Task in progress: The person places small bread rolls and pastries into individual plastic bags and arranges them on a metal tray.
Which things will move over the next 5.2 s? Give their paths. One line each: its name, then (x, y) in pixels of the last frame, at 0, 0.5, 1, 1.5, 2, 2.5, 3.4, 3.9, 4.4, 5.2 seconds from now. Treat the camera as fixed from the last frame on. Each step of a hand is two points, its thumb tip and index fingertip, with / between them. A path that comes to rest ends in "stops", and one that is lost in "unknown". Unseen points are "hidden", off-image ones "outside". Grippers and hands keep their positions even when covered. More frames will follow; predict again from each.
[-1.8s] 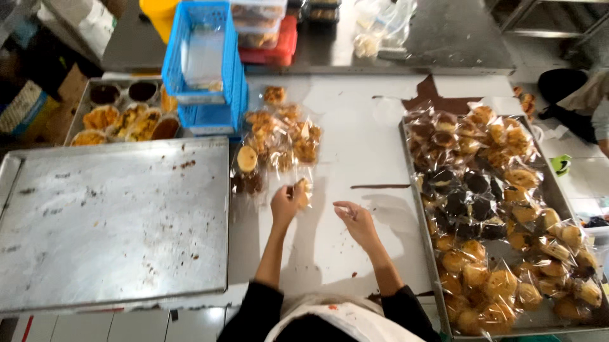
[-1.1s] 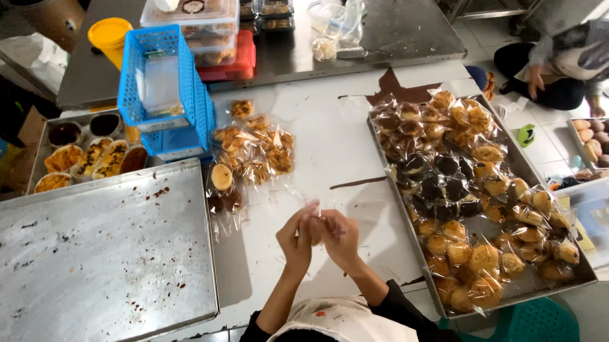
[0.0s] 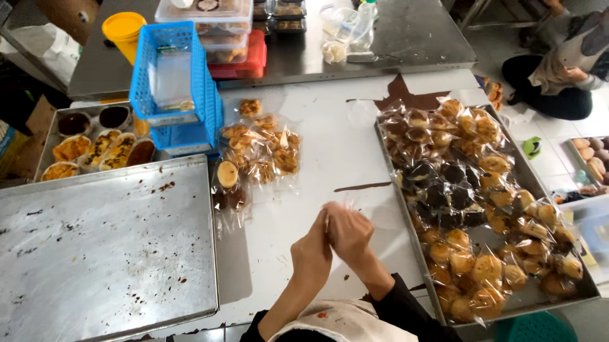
bagged round brown-topped bun: (328, 237) (294, 224) (327, 229) (323, 240) (319, 205) (306, 205) (416, 135) hidden hidden hidden
bagged round brown-topped bun: (235, 197) (235, 197) (235, 197) (235, 197) (235, 197) (235, 197) (235, 197) (228, 204) (281, 232) (326, 248)
left hand: (326, 235)/(321, 207) (292, 211)/(292, 206) (309, 221)/(289, 205) (306, 221)/(316, 220) (294, 217)/(300, 224) (289, 221)/(294, 232) (268, 208)/(252, 197) (257, 196)/(232, 195) (279, 218)/(274, 222) (309, 231)/(325, 221)
right hand: (333, 212)/(331, 206) (365, 199)/(361, 197) (311, 237)/(315, 227) (349, 225)/(343, 223) (338, 223)/(329, 227) (329, 221)/(335, 237) (413, 153)/(421, 145) (323, 213)/(323, 208) (296, 251)/(298, 211) (344, 231)/(340, 230)

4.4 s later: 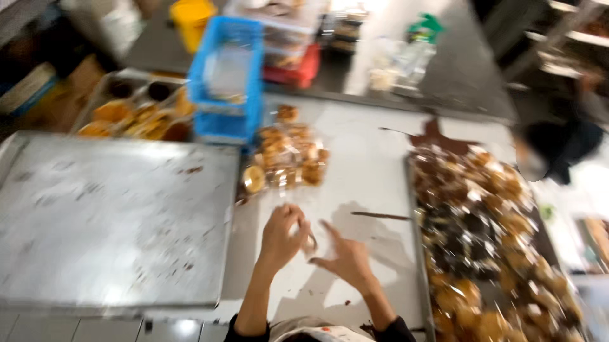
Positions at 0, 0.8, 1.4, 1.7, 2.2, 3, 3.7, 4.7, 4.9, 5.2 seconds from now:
bagged round brown-topped bun: (305, 237) (351, 265) (337, 258) (346, 252) (305, 222) (341, 251) (343, 247) (372, 205) (476, 171) (448, 178)
left hand: (306, 223)/(300, 226) (340, 244)/(356, 239) (334, 244)/(335, 226) (341, 254)/(345, 228) (311, 212)/(308, 209) (331, 234)/(337, 226) (315, 229)/(318, 230) (330, 217)/(325, 206) (298, 209)/(291, 203) (292, 208)/(272, 184)
right hand: (313, 260)/(324, 221) (370, 252)/(365, 250) (343, 242)/(344, 225) (360, 225)/(357, 222) (380, 219)/(374, 219) (343, 253)/(340, 246) (365, 243)/(361, 240) (390, 210)/(384, 210) (468, 171)/(475, 175) (438, 185)/(444, 182)

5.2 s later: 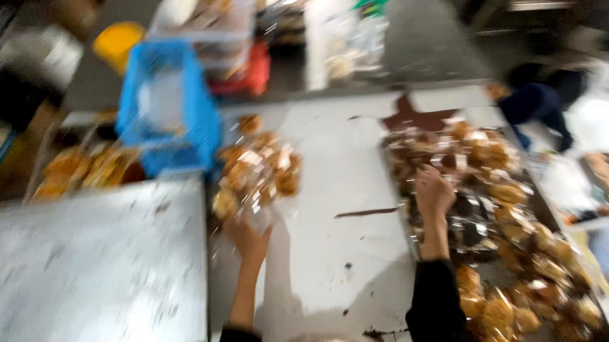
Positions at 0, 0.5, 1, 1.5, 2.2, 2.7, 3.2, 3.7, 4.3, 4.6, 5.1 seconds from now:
bagged round brown-topped bun: (225, 203) (220, 200) (287, 235) (320, 293) (321, 311) (318, 331) (328, 317) (282, 294) (338, 308) (333, 325) (332, 319)
left hand: (271, 226)/(244, 207) (245, 210)/(219, 202) (304, 230)/(282, 218) (305, 268)/(310, 252) (292, 274)/(306, 267) (317, 268)/(321, 254) (333, 281)/(326, 253) (290, 251)/(288, 252) (315, 285)/(305, 266) (308, 284)/(321, 273) (311, 271)/(321, 271)
right hand: (419, 172)/(424, 167) (356, 231)/(355, 227) (332, 247)/(331, 232) (327, 262)/(324, 258) (343, 270)/(340, 273) (329, 277)/(328, 266) (334, 264)/(331, 255) (380, 240)/(364, 243) (321, 282)/(327, 263) (325, 297)/(327, 275) (362, 278)/(354, 273)

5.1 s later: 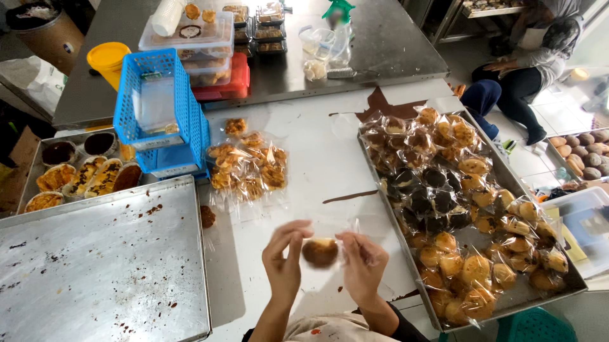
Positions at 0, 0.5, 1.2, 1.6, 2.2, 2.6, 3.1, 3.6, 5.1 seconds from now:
bagged round brown-topped bun: (320, 251) (315, 212) (412, 147) (404, 146) (413, 153) stops
bagged round brown-topped bun: (207, 217) (207, 217) (207, 217) (207, 217) (260, 240) (312, 267) (315, 265) (311, 269) hidden
left hand: (300, 235)/(309, 235) (287, 225)/(300, 221) (289, 222)/(285, 214) (242, 222)/(213, 214) (258, 241)/(261, 224) (309, 250)/(307, 223) (294, 254)/(302, 235) (284, 248)/(298, 244) (328, 293)/(325, 280)
right hand: (348, 239)/(340, 236) (340, 231)/(337, 233) (393, 157)/(393, 173) (380, 153)/(387, 152) (303, 256)/(304, 221) (307, 249)/(308, 247) (318, 244)/(319, 237) (325, 242)/(323, 243) outside/(260, 323)

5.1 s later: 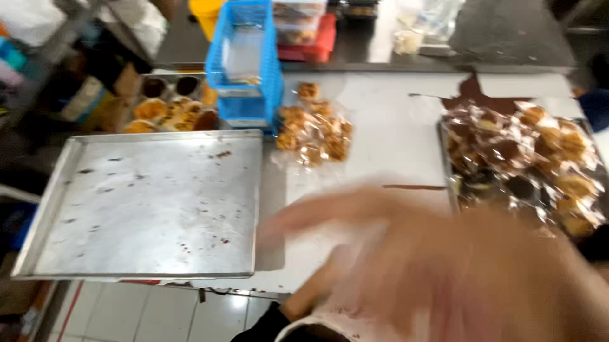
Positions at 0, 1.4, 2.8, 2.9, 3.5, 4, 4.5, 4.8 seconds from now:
bagged round brown-topped bun: hidden (387, 211) (379, 224) (382, 229) (380, 229) (359, 217) (382, 230) (383, 231)
left hand: (366, 270)/(366, 258) (385, 204)/(377, 182) (361, 205)/(372, 200) (367, 203)/(379, 195) (382, 225)/(381, 197) (362, 201)/(358, 190) (392, 216)/(382, 205) (373, 204)/(379, 195)
right hand: (372, 301)/(347, 256) (411, 207)/(416, 188) (411, 215)/(405, 213) (414, 212)/(416, 205) (389, 206)/(388, 194) (464, 186)/(454, 186) (361, 220)/(367, 201) (371, 235)/(368, 224)

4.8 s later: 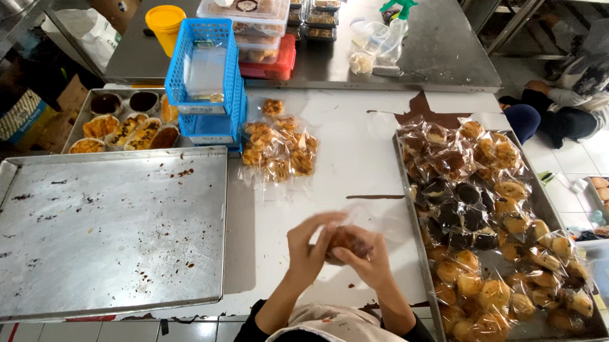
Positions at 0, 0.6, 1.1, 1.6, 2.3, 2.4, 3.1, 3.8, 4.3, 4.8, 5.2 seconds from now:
bagged round brown-topped bun: (346, 245) (340, 248) (339, 207) (327, 210) (421, 153) stops
bagged golden flaky pastry: (277, 170) (277, 170) (277, 170) (277, 170) (277, 170) (280, 169) (327, 224) (329, 249) (333, 247) (326, 245) (326, 251)
left hand: (334, 221)/(339, 211) (327, 223)/(333, 223) (314, 215)/(325, 219) (310, 200)/(312, 207) (284, 184)/(279, 187) (287, 189)/(283, 185) (305, 204)/(320, 202) (301, 226)/(311, 216) (328, 241)/(330, 214) (324, 238)/(321, 209) (323, 240)/(328, 207)
right hand: (335, 250)/(332, 239) (377, 234)/(368, 231) (365, 228)/(360, 231) (340, 223)/(336, 229) (405, 143)/(410, 161) (371, 166)/(379, 157) (347, 213)/(340, 208) (369, 228)/(375, 221) (339, 208)/(340, 204) (335, 212)/(336, 203) (336, 212)/(341, 207)

